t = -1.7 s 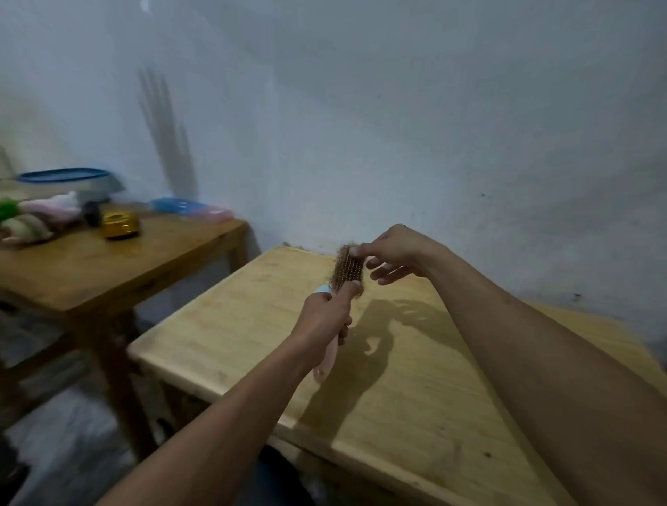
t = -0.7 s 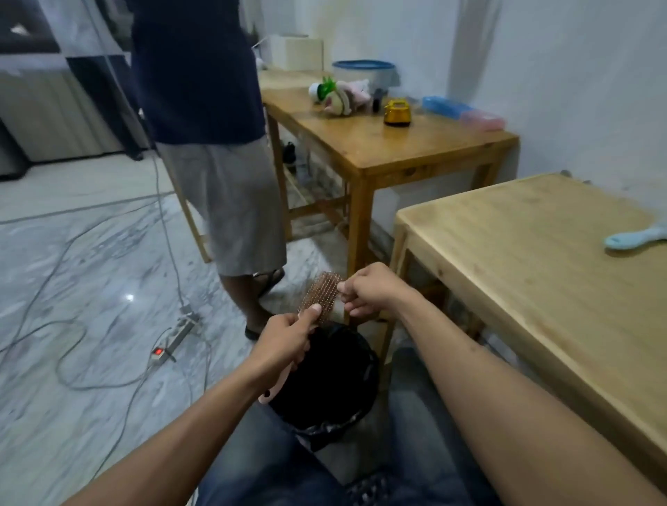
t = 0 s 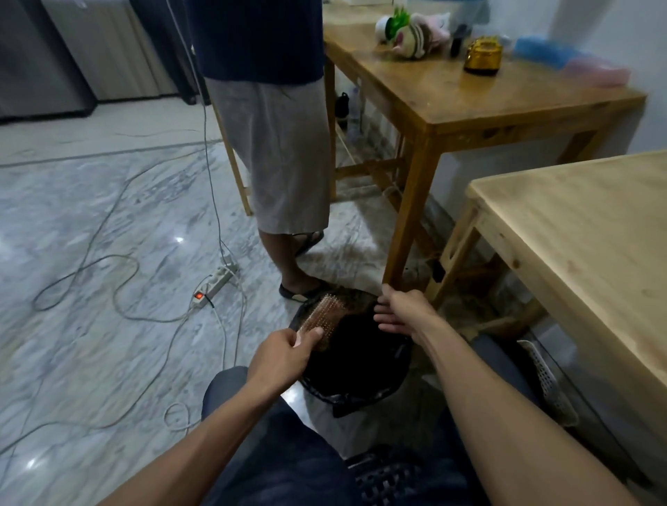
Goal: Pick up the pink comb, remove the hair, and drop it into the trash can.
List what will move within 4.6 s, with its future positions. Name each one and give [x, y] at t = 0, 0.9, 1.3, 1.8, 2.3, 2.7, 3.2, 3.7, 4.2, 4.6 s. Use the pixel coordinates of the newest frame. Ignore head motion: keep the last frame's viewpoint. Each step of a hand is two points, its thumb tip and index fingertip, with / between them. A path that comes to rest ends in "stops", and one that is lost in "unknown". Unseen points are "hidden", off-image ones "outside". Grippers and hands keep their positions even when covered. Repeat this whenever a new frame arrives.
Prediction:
pink comb: [312, 330] [314, 324] [291, 326] [321, 315] [309, 312] [308, 308] [318, 307] [312, 312] [313, 303] [295, 305]
clump of brown hair: [328, 316] [335, 310] [338, 313] [347, 313] [341, 313] [349, 309] [329, 307] [344, 311] [334, 310] [347, 319]
left hand: [318, 325]/[294, 352] [325, 322]/[302, 344] [297, 323]/[274, 359] [333, 313]/[305, 338] [320, 309]/[290, 335] [319, 307]/[287, 336] [330, 327]/[315, 329] [317, 327]/[309, 336] [315, 304]/[317, 330] [297, 295]/[305, 317]
right hand: [379, 286]/[379, 304] [350, 290]/[363, 290] [401, 290]/[403, 297] [350, 292]/[352, 292] [353, 296]/[350, 280] [370, 281]/[372, 294] [331, 302]/[335, 295] [361, 291]/[363, 293] [329, 302]/[332, 307] [350, 294]/[349, 299]

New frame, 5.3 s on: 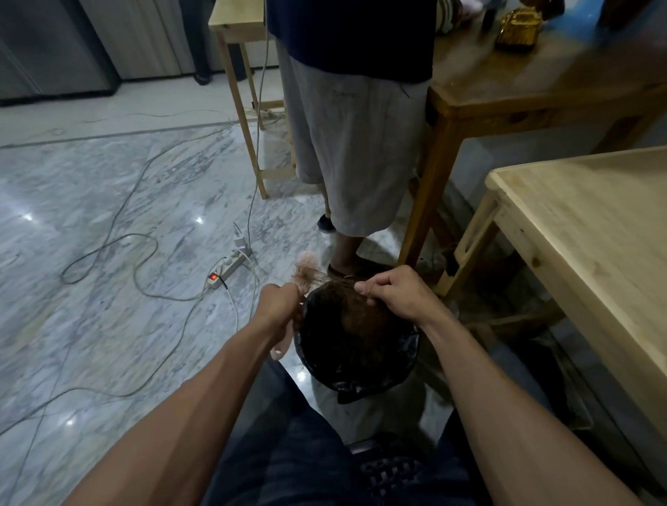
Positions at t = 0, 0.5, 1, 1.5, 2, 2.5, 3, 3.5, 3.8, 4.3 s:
pink comb: [299, 287] [335, 279] [333, 277] [306, 280] [315, 276] [343, 280] [327, 276] [339, 284] [332, 293] [333, 307]
clump of brown hair: [360, 312] [354, 310] [362, 314] [352, 306] [354, 317] [356, 332] [355, 354] stops
left hand: [299, 298]/[303, 304] [332, 289]/[322, 308] [329, 285]/[322, 304] [301, 289]/[295, 310] [312, 286]/[309, 297] [339, 306]/[349, 288] [315, 299]/[326, 281] [324, 305]/[332, 294] [319, 311]/[326, 309] [323, 321]/[317, 327]
right hand: [355, 283]/[360, 298] [352, 276]/[357, 291] [363, 274]/[366, 265] [381, 274]/[376, 284] [365, 282]/[366, 288] [344, 277]/[348, 291] [373, 298]/[366, 284] [365, 270]/[366, 279] [373, 259]/[371, 283] [382, 253]/[380, 268]

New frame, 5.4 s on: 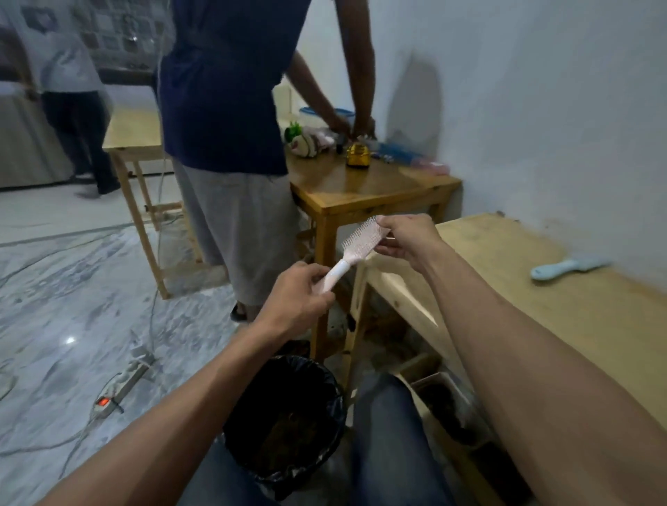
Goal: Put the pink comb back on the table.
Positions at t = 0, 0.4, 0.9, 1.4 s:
pink comb: [349, 260] [501, 255] [610, 294] [604, 288]
left hand: [332, 293]/[335, 272] [488, 275]/[479, 262] [592, 306]/[587, 310] [595, 295]/[588, 307]
right hand: [377, 223]/[375, 224] [544, 232]/[543, 232] [657, 280]/[657, 286] [643, 274]/[638, 283]

